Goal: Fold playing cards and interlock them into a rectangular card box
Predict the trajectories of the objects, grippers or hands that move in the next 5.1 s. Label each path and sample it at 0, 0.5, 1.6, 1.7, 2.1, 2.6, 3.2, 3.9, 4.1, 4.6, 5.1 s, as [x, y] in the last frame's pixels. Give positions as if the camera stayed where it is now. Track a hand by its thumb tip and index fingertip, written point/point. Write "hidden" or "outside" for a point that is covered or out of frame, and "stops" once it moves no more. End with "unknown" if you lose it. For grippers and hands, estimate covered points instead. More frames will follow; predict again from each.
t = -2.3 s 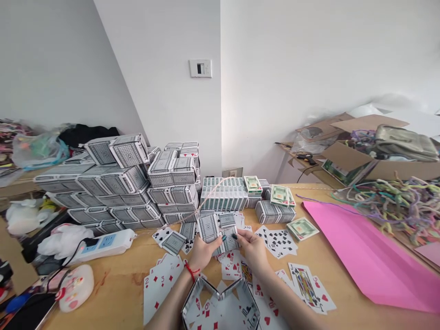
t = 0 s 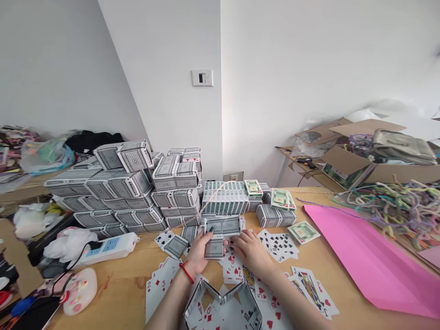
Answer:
interlocked folded card piece: [219, 235] [218, 234] [211, 229] [211, 228] [212, 228] [213, 228] [215, 227] [217, 228] [217, 227] [220, 232] [221, 232]
five of spades card: hidden [235, 247] [226, 241] [226, 239] [226, 240] [227, 240] [229, 239] [229, 240] [229, 238] [228, 246] [227, 248]
right hand: [234, 248]/[231, 244] [234, 259]/[234, 237] [237, 235]/[242, 250] [237, 234]/[242, 251] [238, 234]/[243, 248] [238, 234]/[243, 246] [239, 234]/[242, 245] [238, 235]/[238, 247] [238, 237]/[237, 249] [227, 244]/[230, 259] [224, 247]/[227, 260]

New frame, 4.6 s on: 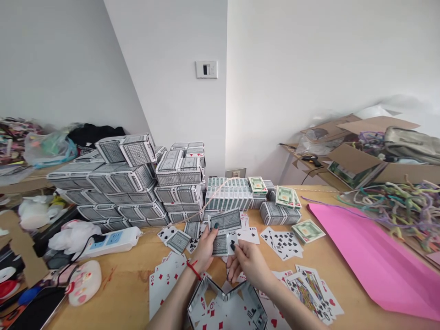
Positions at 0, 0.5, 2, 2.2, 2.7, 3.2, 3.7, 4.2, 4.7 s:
interlocked folded card piece: [223, 228] [225, 228] [238, 225] [238, 224] [235, 223] [239, 226] [240, 226] [240, 226] [238, 222]
five of spades card: [232, 243] [230, 245] [243, 237] stops
left hand: [218, 229]/[217, 220] [219, 228]/[217, 219] [226, 235]/[225, 238] [225, 235]/[224, 237] [224, 233]/[222, 236] [226, 236]/[224, 239] [227, 236]/[224, 233] [227, 236]/[227, 233] [223, 234]/[224, 226]
right hand: [231, 242]/[233, 256] [228, 245]/[230, 257] [242, 236]/[248, 249] [244, 234]/[247, 246] [248, 234]/[250, 245] [244, 236]/[245, 250] [243, 237]/[247, 250] [242, 237]/[248, 248] [244, 236]/[244, 240]

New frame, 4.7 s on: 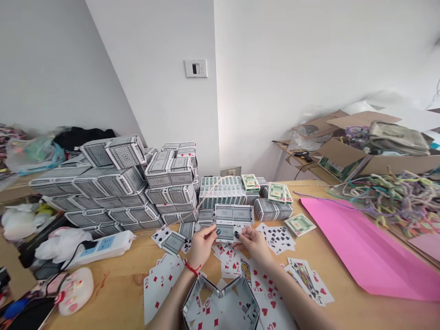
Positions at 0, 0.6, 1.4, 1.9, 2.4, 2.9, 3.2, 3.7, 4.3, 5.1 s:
interlocked folded card piece: [232, 220] [227, 217] [232, 225] [232, 224] [234, 223] [236, 226] [232, 221] [230, 222] [223, 246] [216, 231]
left hand: [217, 233]/[218, 225] [220, 233]/[216, 231] [223, 239]/[219, 237] [222, 239]/[218, 239] [224, 238]/[220, 238] [226, 240]/[222, 243] [223, 238]/[220, 238] [218, 235]/[220, 225] [218, 236]/[220, 225] [213, 229]/[212, 224]
right hand: [237, 234]/[238, 237] [243, 232]/[242, 238] [233, 241]/[234, 246] [232, 238]/[236, 245] [233, 237]/[235, 245] [236, 231]/[238, 245] [231, 239]/[232, 241] [239, 239]/[240, 242] [239, 235]/[235, 231] [240, 239]/[240, 229]

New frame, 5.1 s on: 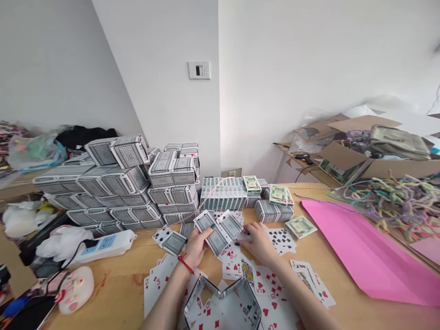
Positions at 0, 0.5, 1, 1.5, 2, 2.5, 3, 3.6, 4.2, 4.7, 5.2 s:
interlocked folded card piece: [217, 232] [213, 227] [212, 227] [212, 227] [213, 227] [210, 225] stops
left hand: [214, 229]/[213, 224] [209, 227]/[209, 222] [208, 227]/[208, 223] [209, 228]/[209, 223] [210, 227]/[210, 222] [206, 226]/[206, 223] stops
right hand: [241, 240]/[241, 230] [238, 238]/[235, 224] [237, 237]/[240, 217] [240, 235]/[245, 215] [252, 227]/[255, 214] [248, 230]/[247, 231] [250, 229]/[248, 231] [249, 230]/[252, 235] [252, 234]/[258, 241] stops

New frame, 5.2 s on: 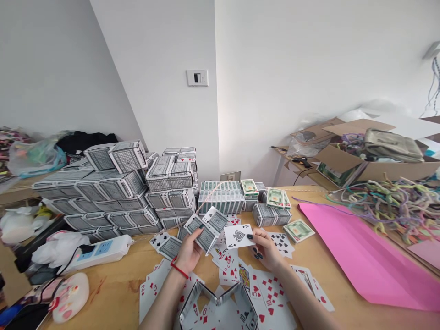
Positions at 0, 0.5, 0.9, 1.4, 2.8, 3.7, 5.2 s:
interlocked folded card piece: [206, 229] [209, 231] [211, 231] [211, 230] [213, 232] [218, 237] [220, 247]
ace of spades card: [239, 236] [242, 229] [241, 225] [241, 224] [241, 230] [242, 233] [241, 234]
left hand: [202, 231]/[203, 227] [207, 235]/[205, 224] [210, 239]/[206, 221] [210, 238]/[206, 221] [210, 239]/[213, 224] [216, 242]/[217, 228] [214, 238]/[216, 231]
right hand: [250, 237]/[256, 244] [253, 230]/[257, 237] [252, 229]/[251, 234] [251, 230]/[250, 234] [245, 235]/[249, 243] [242, 237]/[248, 245] [242, 236]/[244, 246]

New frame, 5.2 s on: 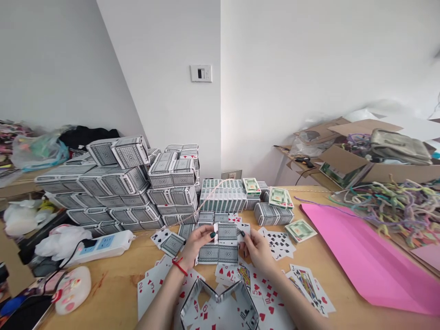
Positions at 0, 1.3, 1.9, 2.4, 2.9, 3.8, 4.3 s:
interlocked folded card piece: [221, 245] [221, 247] [221, 247] [215, 243] [215, 250] stops
ace of spades card: [243, 233] [239, 233] [240, 233] [250, 225] [242, 228] [241, 234] [240, 235]
right hand: [243, 235]/[245, 244] [244, 236]/[250, 252] [246, 236]/[251, 253] [257, 226]/[264, 244] [252, 234]/[255, 252] [250, 242]/[251, 259] [249, 243]/[250, 259]

